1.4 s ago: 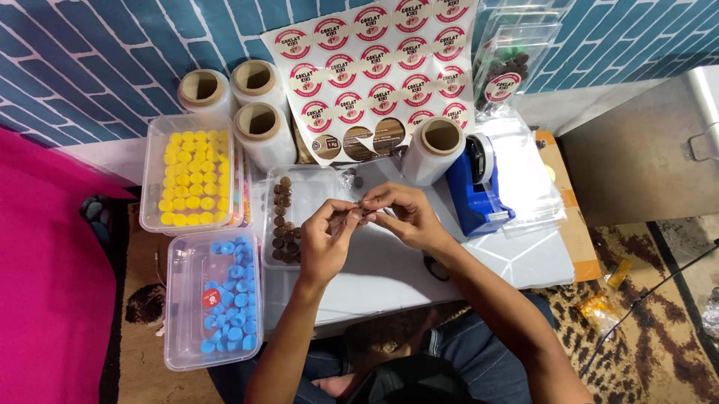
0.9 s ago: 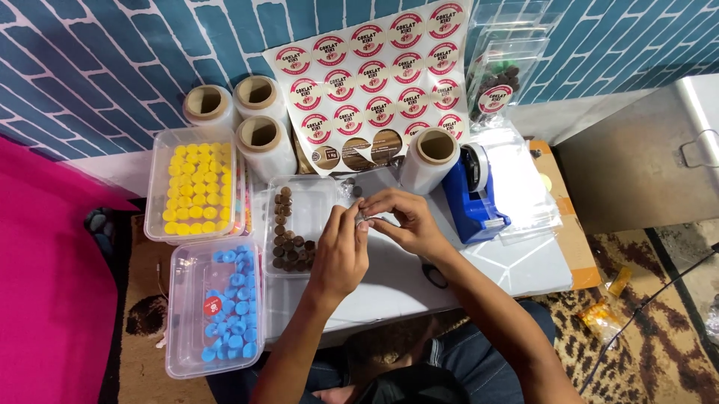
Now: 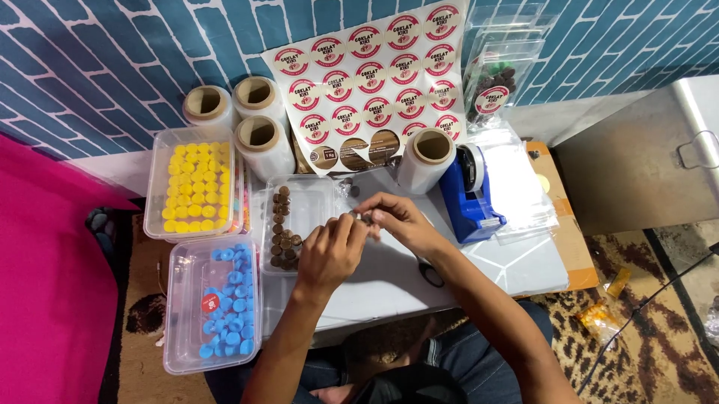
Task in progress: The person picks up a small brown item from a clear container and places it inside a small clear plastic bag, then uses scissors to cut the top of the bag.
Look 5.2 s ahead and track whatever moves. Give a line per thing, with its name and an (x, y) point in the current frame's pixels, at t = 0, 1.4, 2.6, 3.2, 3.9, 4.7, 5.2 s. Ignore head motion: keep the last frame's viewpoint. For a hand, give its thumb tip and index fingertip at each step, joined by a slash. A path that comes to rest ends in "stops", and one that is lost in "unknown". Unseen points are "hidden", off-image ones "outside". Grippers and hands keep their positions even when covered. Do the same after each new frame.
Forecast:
left hand: (364, 225)/(354, 229) (349, 217)/(353, 238) (360, 227)/(359, 242) (350, 221)/(352, 239) (353, 222)/(354, 242) stops
right hand: (372, 212)/(360, 213) (361, 227)/(363, 216) (362, 222)/(358, 226) (360, 222)/(358, 197) (364, 224)/(359, 208) (366, 236)/(364, 219) (360, 230)/(356, 224)

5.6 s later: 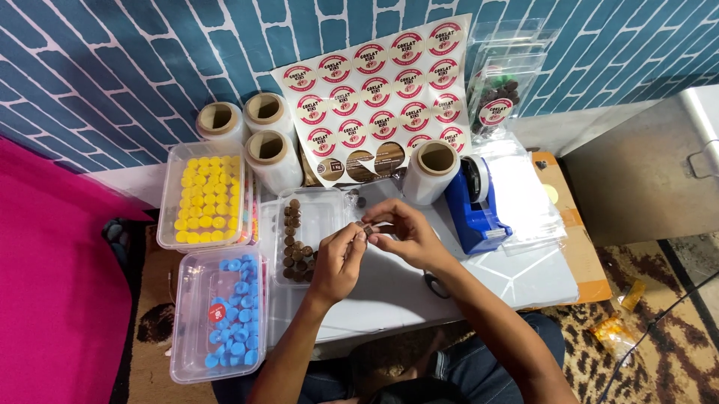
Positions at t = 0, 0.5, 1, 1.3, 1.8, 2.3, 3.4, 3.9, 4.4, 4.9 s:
black-handled scissors: (431, 279) (431, 279) (431, 279) (431, 279) (431, 279) (431, 279) (431, 255) (389, 297) (399, 284) (400, 277)
small wrapped brown chocolate: hidden hidden hidden hidden hidden hidden (350, 221) (351, 228) (363, 233) (362, 232)
left hand: (360, 232)/(363, 252) (360, 236)/(364, 253) (357, 232)/(359, 251) (358, 230)/(359, 249) (356, 232)/(356, 252) (356, 231)/(359, 249) (348, 228)/(340, 249) (349, 233)/(341, 252) (368, 244)/(363, 254) (366, 241)/(364, 250)
right hand: (368, 237)/(366, 216) (366, 241)/(366, 235) (365, 237)/(363, 224) (368, 229)/(360, 223) (365, 230)/(362, 229) (367, 233)/(357, 233) (443, 276)/(454, 272) (392, 329)/(401, 321) (405, 305)/(414, 312) (406, 296)/(418, 302)

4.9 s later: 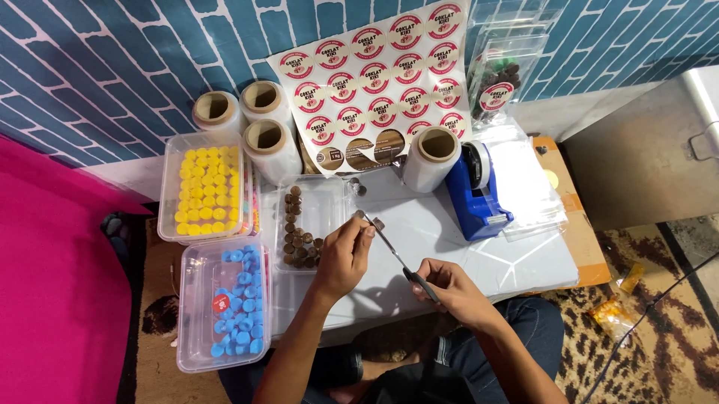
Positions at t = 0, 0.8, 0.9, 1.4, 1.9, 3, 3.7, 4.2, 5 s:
black-handled scissors: (403, 266) (414, 241) (421, 240) (413, 241) (416, 247) stops
small wrapped brown chocolate: (377, 224) (400, 192) stops
left hand: (369, 231)/(367, 240) (359, 218)/(364, 231) (354, 216)/(362, 228) (367, 212)/(372, 221) (355, 194)/(360, 191) (339, 228)/(331, 215) (331, 267)/(328, 260) (334, 267)/(327, 257) (338, 271)/(330, 261)
right hand: (410, 284)/(421, 290) (423, 264)/(431, 261) (430, 263)/(440, 255) (424, 251)/(429, 247) outside (352, 198)/(351, 195) (347, 189)/(351, 187) (342, 188)/(340, 189) (413, 206)/(409, 194)

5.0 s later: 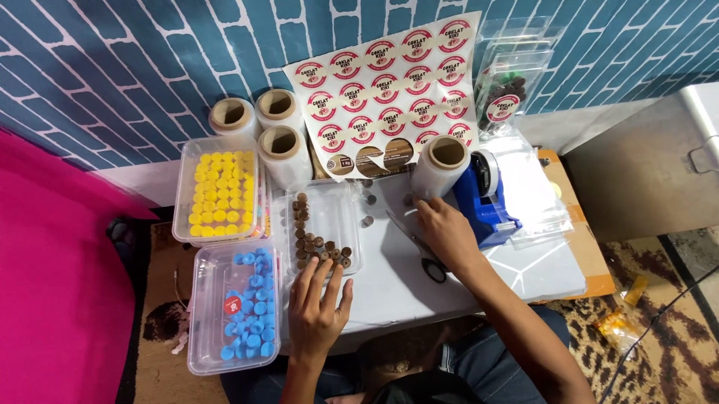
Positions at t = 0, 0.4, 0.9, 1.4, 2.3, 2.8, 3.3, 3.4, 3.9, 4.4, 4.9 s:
small wrapped brown chocolate: (409, 201) (406, 206) (393, 228) (384, 217) (379, 221) (380, 223) stops
piece of clear tape: hidden hidden hidden hidden (507, 218) (505, 221) (508, 226) (510, 229) (506, 241) (479, 257) (401, 230)
left hand: (348, 278)/(341, 268) (357, 277)/(353, 270) (393, 241)/(385, 223) (381, 224)/(384, 206) (381, 227)/(377, 211) (382, 229)/(379, 212) (382, 228)/(378, 213) (380, 229)/(376, 214) (380, 229)/(377, 214) (379, 229)/(376, 213) (376, 235)/(366, 208)
right hand: (421, 216)/(417, 204) (406, 210)/(413, 209) (401, 225)/(392, 216) (401, 229)/(399, 216) (516, 208)/(513, 210) (507, 211)/(503, 219) (518, 220)/(512, 229) (522, 228)/(517, 238) (513, 244)/(504, 248) (481, 260)/(476, 262) (415, 242)/(401, 232)

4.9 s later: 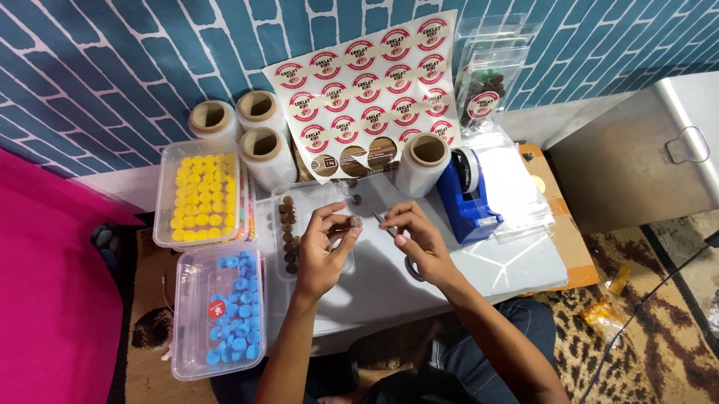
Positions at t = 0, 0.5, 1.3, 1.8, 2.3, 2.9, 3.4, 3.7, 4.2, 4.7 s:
piece of clear tape: (381, 224) (360, 216) (356, 216) (356, 217) (356, 220) (362, 221) hidden hidden hidden hidden
left hand: (357, 230)/(346, 204) (353, 228)/(351, 206) (355, 230)/(353, 208) (356, 230)/(354, 208) (355, 229)/(354, 212) (359, 230)/(354, 212) (366, 236)/(361, 221) (366, 237)/(363, 224) (365, 237)/(361, 226) (360, 233)/(359, 229)
right hand: (394, 236)/(381, 227) (380, 234)/(362, 217) (379, 233)/(359, 214) (378, 235)/(358, 215) (377, 236)/(359, 215) (365, 231)/(364, 228) (370, 220)/(367, 218) (369, 221)/(366, 220) (366, 223)/(364, 223) (363, 224)/(362, 221)

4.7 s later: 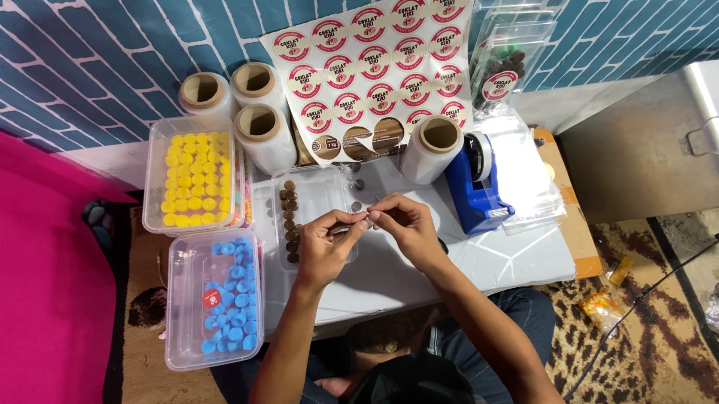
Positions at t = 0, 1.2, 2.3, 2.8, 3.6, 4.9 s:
left hand: (366, 223)/(365, 218) (359, 220)/(339, 230) (367, 220)/(358, 229) (363, 220)/(366, 204) (364, 219)/(360, 206) (361, 216)/(359, 207)
right hand: (370, 214)/(368, 210) (374, 217)/(365, 211) (376, 219)/(372, 213) (374, 218)/(369, 209) (368, 227)/(366, 209) (367, 232)/(365, 208)

